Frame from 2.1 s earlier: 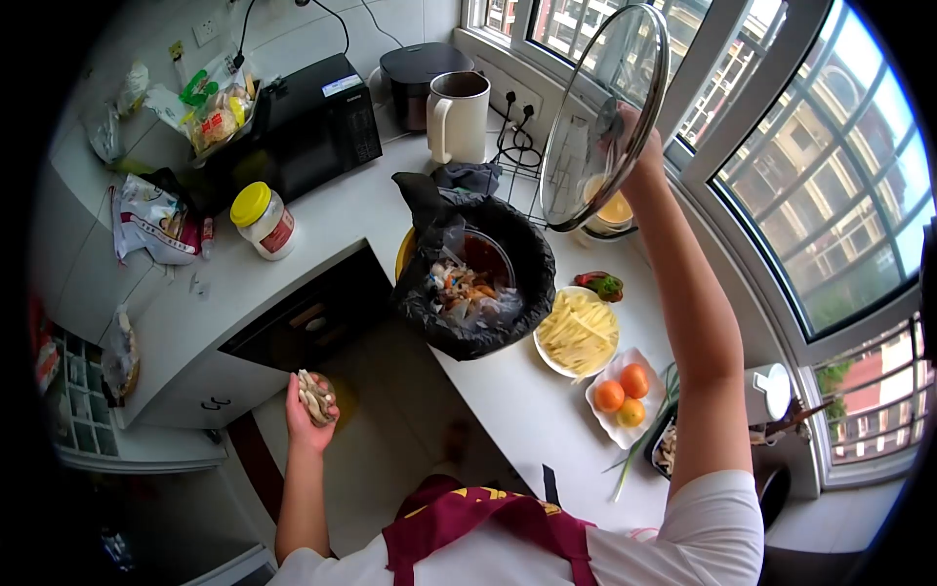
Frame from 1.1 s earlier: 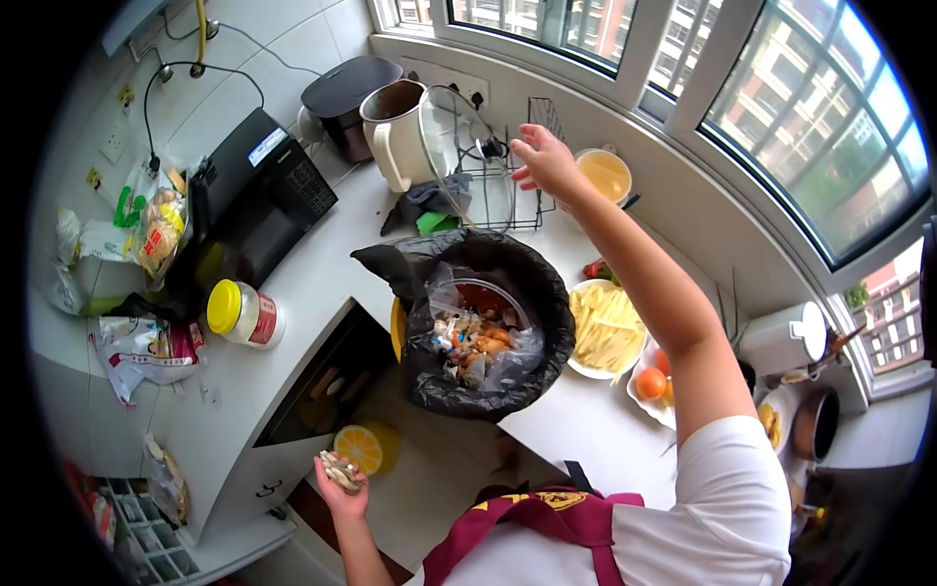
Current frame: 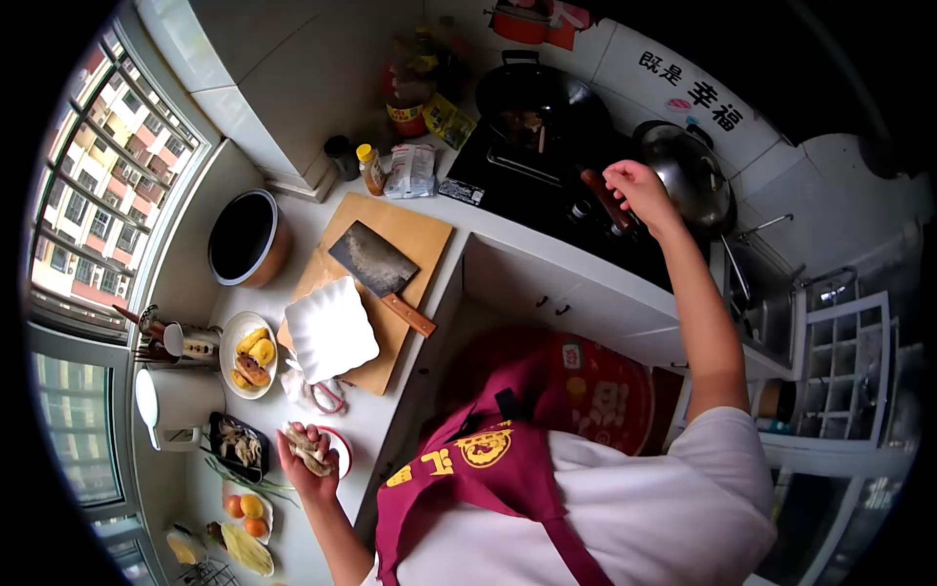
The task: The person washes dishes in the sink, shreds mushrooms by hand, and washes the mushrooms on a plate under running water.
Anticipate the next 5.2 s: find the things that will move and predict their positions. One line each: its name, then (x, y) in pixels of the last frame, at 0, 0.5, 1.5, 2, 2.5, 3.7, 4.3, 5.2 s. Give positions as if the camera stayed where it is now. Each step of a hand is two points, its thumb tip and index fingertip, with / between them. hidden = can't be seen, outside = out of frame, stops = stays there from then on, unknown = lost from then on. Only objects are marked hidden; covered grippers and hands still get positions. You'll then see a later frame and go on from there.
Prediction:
handful of oyster mushrooms: (307, 450) (318, 395) (554, 96) hidden hidden hidden hidden hidden
spoon with a pale pink handle: (542, 139) (541, 143) (619, 89) (406, 139) (269, 234) (259, 240) stops
handful of oyster mushrooms: hidden hidden hidden hidden (230, 459) (218, 462) (221, 489) (210, 494)
left hand: (277, 432)/(297, 429) (285, 380)/(306, 372) (500, 63)/(495, 75) (354, 258)/(370, 250) (254, 466)/(247, 464) (209, 457)/(211, 447) (227, 482)/(226, 479) (217, 481)/(214, 475)
right hand: (604, 173)/(601, 175) (544, 134)/(550, 135) (633, 93)/(633, 106) (424, 132)/(428, 139) (257, 237)/(259, 229) (213, 453)/(204, 450) (215, 478)/(217, 471) (210, 450)/(214, 445)

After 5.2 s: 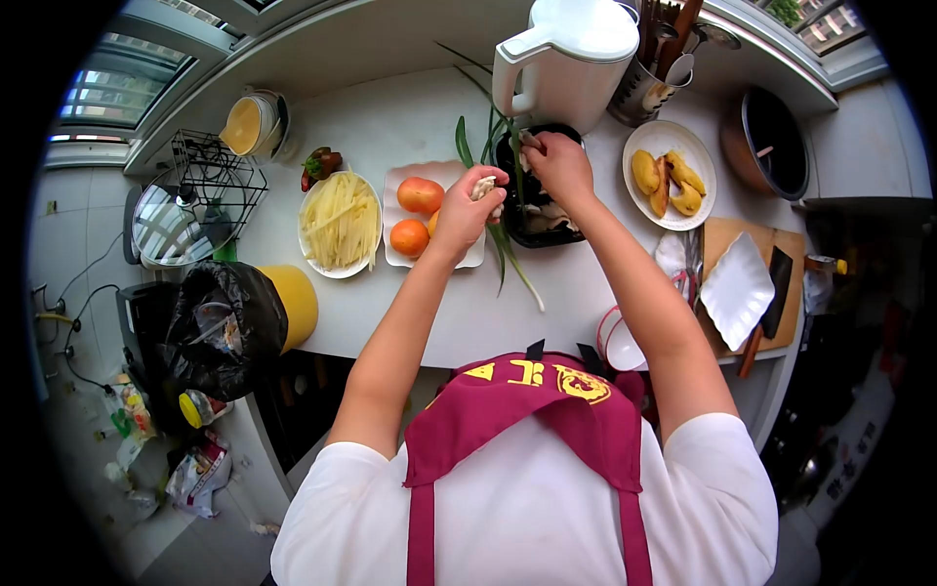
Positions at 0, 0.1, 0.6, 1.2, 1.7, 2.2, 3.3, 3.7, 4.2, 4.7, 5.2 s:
handful of oyster mushrooms: (485, 192) (481, 191) (535, 161) (551, 186) (553, 190) (543, 217) (748, 299) (740, 295) stops
handful of oyster mushroom pieces: hidden hidden hidden hidden hidden hidden (577, 194) (577, 194) (557, 189) (551, 204) (523, 175)
left hand: (505, 189)/(506, 177) (504, 190)/(504, 174) (534, 175)/(545, 160) (567, 209)/(560, 167) (574, 219)/(573, 169) (538, 225)/(529, 216) (751, 297)/(739, 287) (554, 166)/(564, 149) (542, 161)/(546, 160) (553, 197)/(546, 217) (524, 141)/(523, 146)
right hand: (530, 149)/(538, 151) (540, 151)/(541, 159) (579, 165)/(586, 158) (575, 166)/(568, 175) (551, 188)/(562, 205) (561, 198)/(569, 227) (808, 313)/(803, 296) (701, 253)/(689, 241) (572, 197)/(577, 189) (554, 224)/(560, 231) (547, 170)/(557, 164)

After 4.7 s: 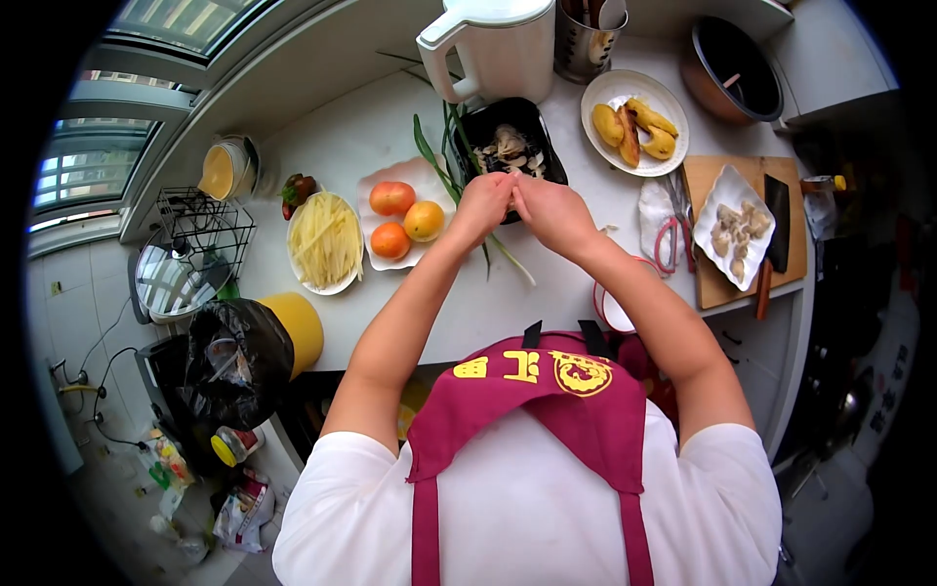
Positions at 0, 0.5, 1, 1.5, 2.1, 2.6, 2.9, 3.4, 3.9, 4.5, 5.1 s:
black plastic tray: (507, 154) (507, 154) (507, 154) (507, 154) (507, 154) (507, 154) (507, 154) (507, 154) (507, 154) (389, 228) (208, 401)
handful of oyster mushroom pieces: (511, 176) (481, 155) (498, 157) (450, 144) (495, 173) (492, 164) (468, 156) (483, 167) (446, 189) (408, 394) (355, 451)
left hand: (513, 168)/(512, 191) (472, 122)/(473, 126) (497, 122)/(500, 132) (445, 116)/(450, 126) (505, 179)/(507, 142) (501, 136)/(503, 140) (460, 123)/(475, 126) (475, 135)/(500, 139) (435, 168)/(449, 175) (387, 385)/(401, 377) (340, 443)/(348, 437)
right hand: (516, 194)/(526, 200) (506, 145)/(514, 137) (502, 144)/(512, 150) (508, 138)/(511, 135) (523, 171)/(530, 168) (505, 149)/(519, 158) (515, 116)/(519, 121) (493, 150)/(504, 157) (546, 143)/(561, 131) (465, 202)/(485, 218) (242, 392)/(271, 374)

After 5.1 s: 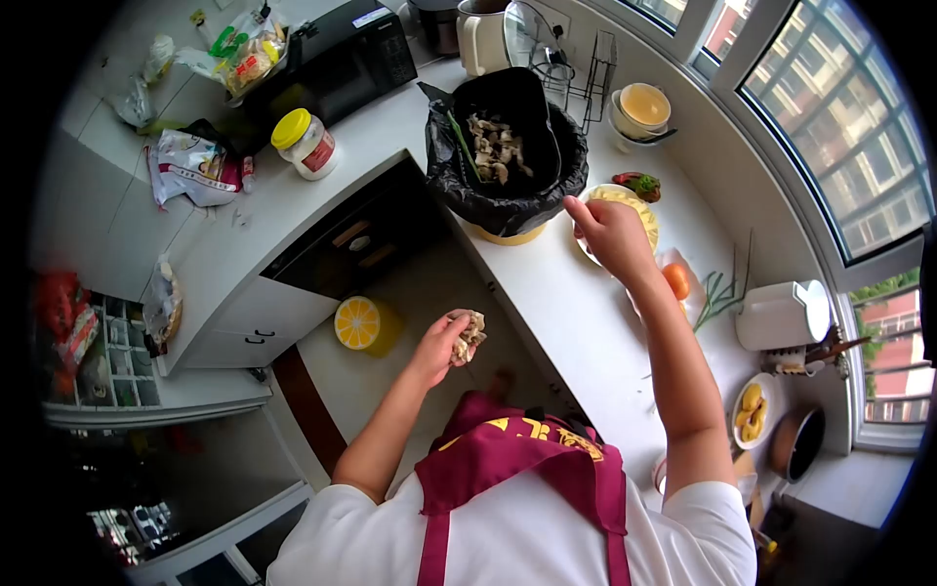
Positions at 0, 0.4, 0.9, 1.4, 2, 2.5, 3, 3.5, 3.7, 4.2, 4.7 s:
black plastic tray: (502, 132) (555, 164) hidden hidden hidden hidden hidden hidden hidden hidden hidden
white scalloped square plate: (722, 505) (722, 505) (724, 501) (673, 550) outside outside outside outside outside stops
handful of oyster mushrooms: (721, 509) (721, 509) (722, 508) (668, 555) outside outside outside outside outside outside outside
handful of oyster mushroom pieces: (467, 337) (588, 334) (744, 507) (677, 570) outside outside outside outside outside outside outside
left hand: (467, 315)/(478, 322) (601, 314)/(604, 323) (749, 503)/(745, 501) outside outside outside outside outside outside outside outside
right hand: (574, 202)/(588, 234) (727, 419)/(716, 421) (714, 531)/(697, 537) (646, 577)/(634, 570) outside outside outside outside outside outside outside

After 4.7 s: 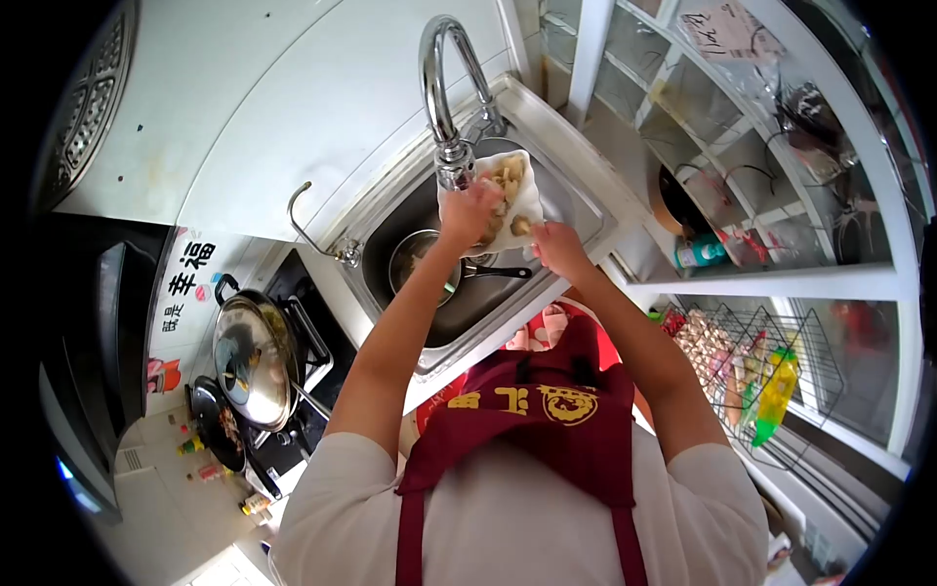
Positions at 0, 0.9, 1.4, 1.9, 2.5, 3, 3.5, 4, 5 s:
white scalloped square plate: (493, 202) (465, 222) (458, 223) (463, 225) (446, 228) (487, 214) (500, 195) (497, 175) (461, 229)
handful of oyster mushrooms: (502, 193) (467, 223) (453, 223) (463, 225) (447, 231) (473, 228) (487, 209) (477, 190) (456, 231)
handful of oyster mushroom pieces: (507, 177) hidden hidden (457, 214) (437, 222) hidden hidden hidden (447, 220)
left hand: (492, 197)/(491, 182) (494, 223)/(477, 203) (491, 218)/(480, 201) (424, 229)/(423, 225) (421, 241)/(431, 231) (437, 213)/(467, 209) (451, 199)/(487, 192) (451, 183)/(479, 173) (423, 241)/(442, 232)
right hand: (533, 231)/(535, 247) (517, 234)/(519, 254) (506, 230)/(513, 249) (512, 217)/(524, 234) (445, 203)/(437, 184) (462, 235)/(446, 212) (480, 210)/(459, 198) (481, 189)/(451, 181) (418, 151)/(425, 151)

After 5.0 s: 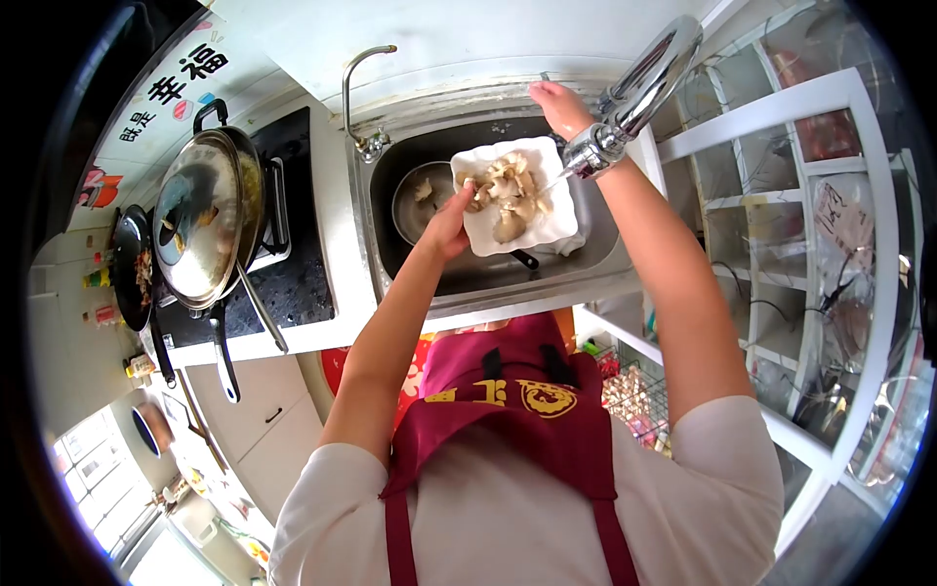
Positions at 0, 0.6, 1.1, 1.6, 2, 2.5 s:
white scalloped square plate: (514, 195) (513, 205) (522, 211) (496, 217) (399, 274) (308, 304)
handful of oyster mushrooms: (508, 193) (504, 207) (502, 220) (441, 252) (396, 278) (308, 312)
handful of oyster mushroom pieces: (505, 177) (492, 192) (453, 218) (412, 246) (381, 269) (295, 307)
left hand: (470, 183)/(489, 184) (476, 185)/(494, 187) (506, 179)/(500, 198) (483, 198)/(474, 209) (348, 288)/(375, 278) (278, 317)/(297, 305)
right hand: (526, 93)/(525, 97) (497, 199)/(500, 162) (500, 196)/(497, 169) (471, 210)/(465, 184) (450, 258)/(426, 243) (537, 214)/(539, 192)

